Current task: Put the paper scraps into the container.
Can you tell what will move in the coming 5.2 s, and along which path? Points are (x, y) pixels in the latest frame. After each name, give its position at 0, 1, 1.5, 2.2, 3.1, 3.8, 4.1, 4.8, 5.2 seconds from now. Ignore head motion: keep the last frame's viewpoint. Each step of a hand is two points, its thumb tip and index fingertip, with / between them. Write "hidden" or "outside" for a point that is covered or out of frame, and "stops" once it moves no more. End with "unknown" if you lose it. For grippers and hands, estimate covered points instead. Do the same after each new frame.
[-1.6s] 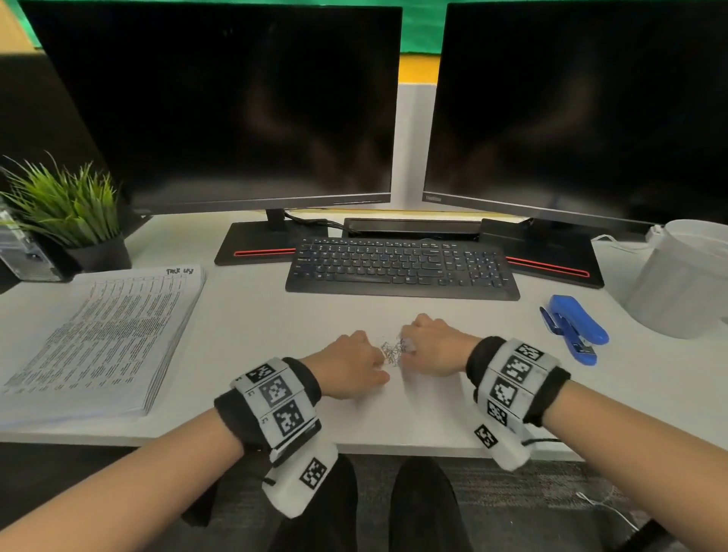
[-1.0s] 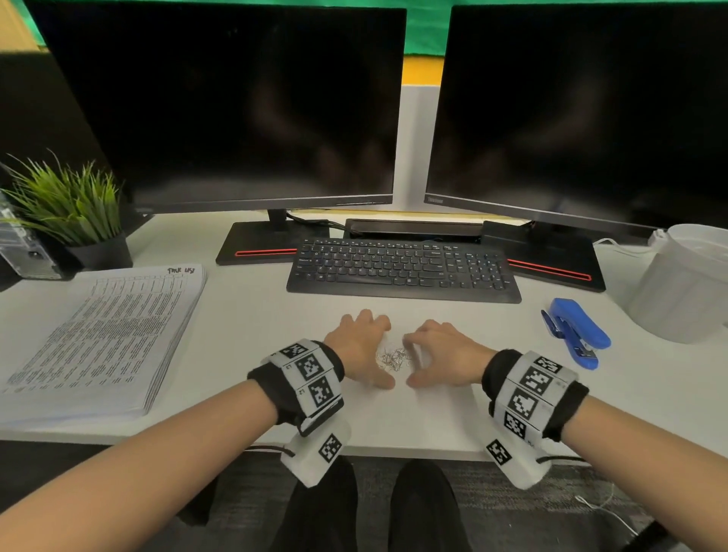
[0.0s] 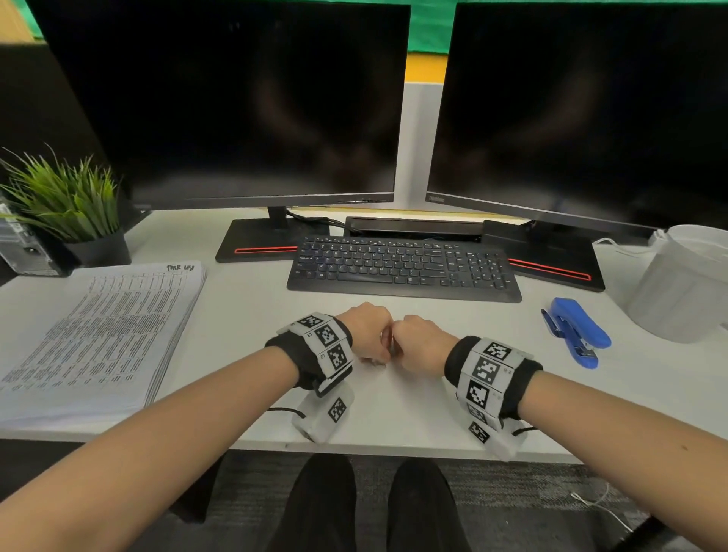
left hand: (381, 358)/(382, 352) (623, 226)/(621, 224) (727, 236)/outside (644, 209)/(669, 213) (479, 322)/(516, 316) (389, 349)/(403, 346) (365, 328)/(371, 329) (357, 365)/(351, 361) (291, 338)/(304, 338)
right hand: (401, 348)/(395, 348) (632, 226)/(632, 226) outside outside (552, 378)/(535, 369) (460, 360)/(433, 351) (406, 347)/(395, 337) (427, 343)/(407, 341) (420, 372)/(400, 368)

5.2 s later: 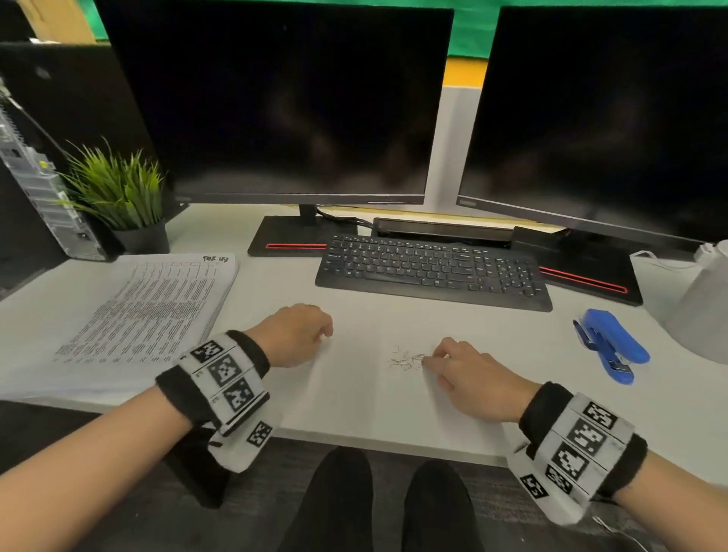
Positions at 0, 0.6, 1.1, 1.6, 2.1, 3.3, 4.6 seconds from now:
left hand: (319, 332)/(330, 333) (399, 376)/(382, 338) (350, 330)/(355, 336) (376, 364)/(374, 353) (399, 352)/(409, 350) (481, 274)/(485, 272) outside
right hand: (445, 374)/(424, 369) (435, 368)/(412, 362) (408, 353)/(400, 350) (418, 345)/(409, 342) (442, 333)/(443, 339) (538, 307)/(534, 314) outside

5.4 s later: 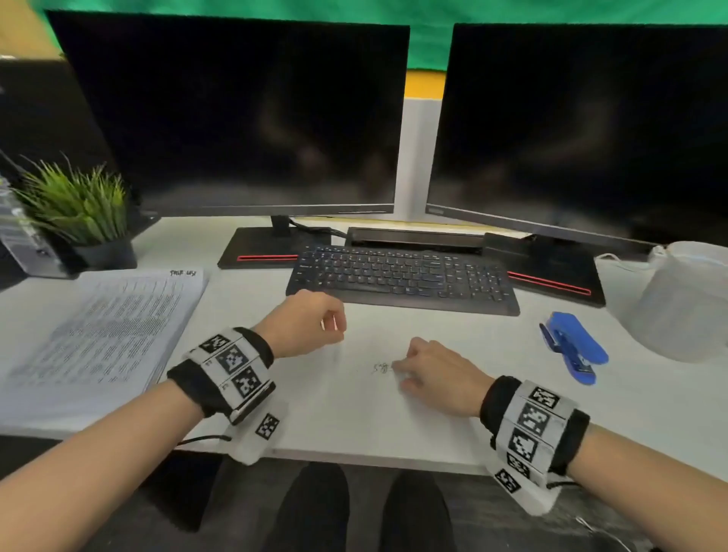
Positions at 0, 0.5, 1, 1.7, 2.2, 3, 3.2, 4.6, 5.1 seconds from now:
left hand: (342, 335)/(341, 332) (360, 368)/(359, 364) (340, 356)/(340, 355) (370, 370)/(376, 362) (373, 364)/(375, 366) (413, 312)/(416, 315) (445, 301)/(448, 303) (694, 231)/(708, 233) (387, 324)/(389, 326)
right hand: (404, 377)/(397, 377) (375, 381)/(373, 360) (379, 354)/(372, 348) (411, 344)/(413, 353) (421, 344)/(425, 354) outside (717, 267)/outside (673, 361)/(659, 341) (439, 382)/(429, 389)

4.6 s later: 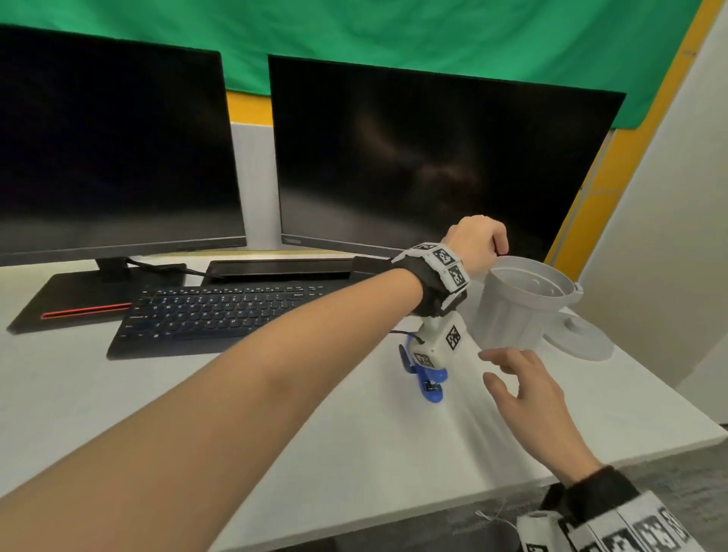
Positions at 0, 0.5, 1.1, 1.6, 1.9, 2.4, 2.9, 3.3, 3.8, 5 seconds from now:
left hand: (493, 251)/(504, 252) (215, 383)/(219, 383) (169, 434)/(175, 432) (174, 449)/(179, 441) (194, 446)/(194, 434) (190, 437)/(198, 437) (191, 439)/(196, 429) (202, 429)/(202, 428) (191, 424)/(197, 410) (297, 330)/(296, 324)
right hand: (485, 374)/(475, 356) (277, 439)/(272, 448) (195, 444)/(190, 442) (215, 424)/(217, 420) (225, 444)/(219, 430) (219, 431)/(217, 429) (226, 424)/(234, 433) (244, 411)/(241, 418) (248, 404)/(246, 415) (514, 240)/(508, 256)

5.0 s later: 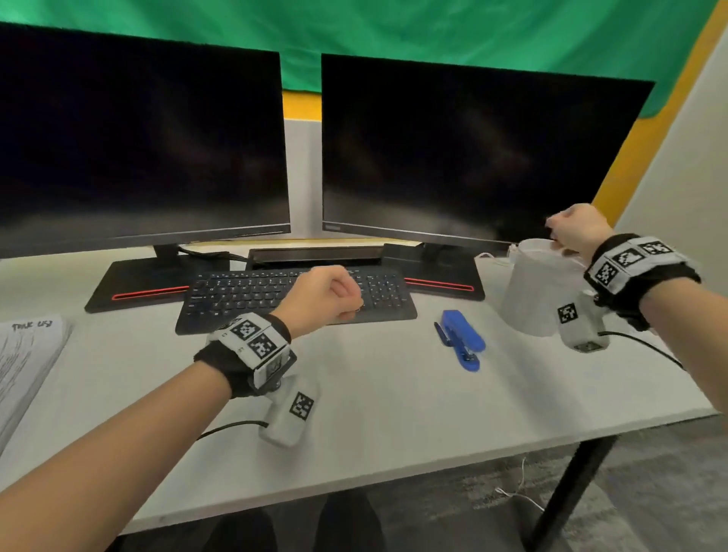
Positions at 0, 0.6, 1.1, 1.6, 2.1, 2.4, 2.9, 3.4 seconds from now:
left hand: (359, 301)/(357, 296) (539, 234)/(542, 230) (558, 241)/(568, 242) (564, 243)/(575, 242) (383, 217)/(387, 221) (238, 275)/(247, 275) (224, 305)/(237, 302) (173, 375)/(186, 374)
right hand: (551, 219)/(545, 234) (589, 236)/(576, 232) (604, 280)/(594, 268) (593, 298)/(582, 292) (348, 403)/(345, 395) (296, 399)/(300, 399) (293, 390)/(290, 384) (316, 342)/(320, 348)

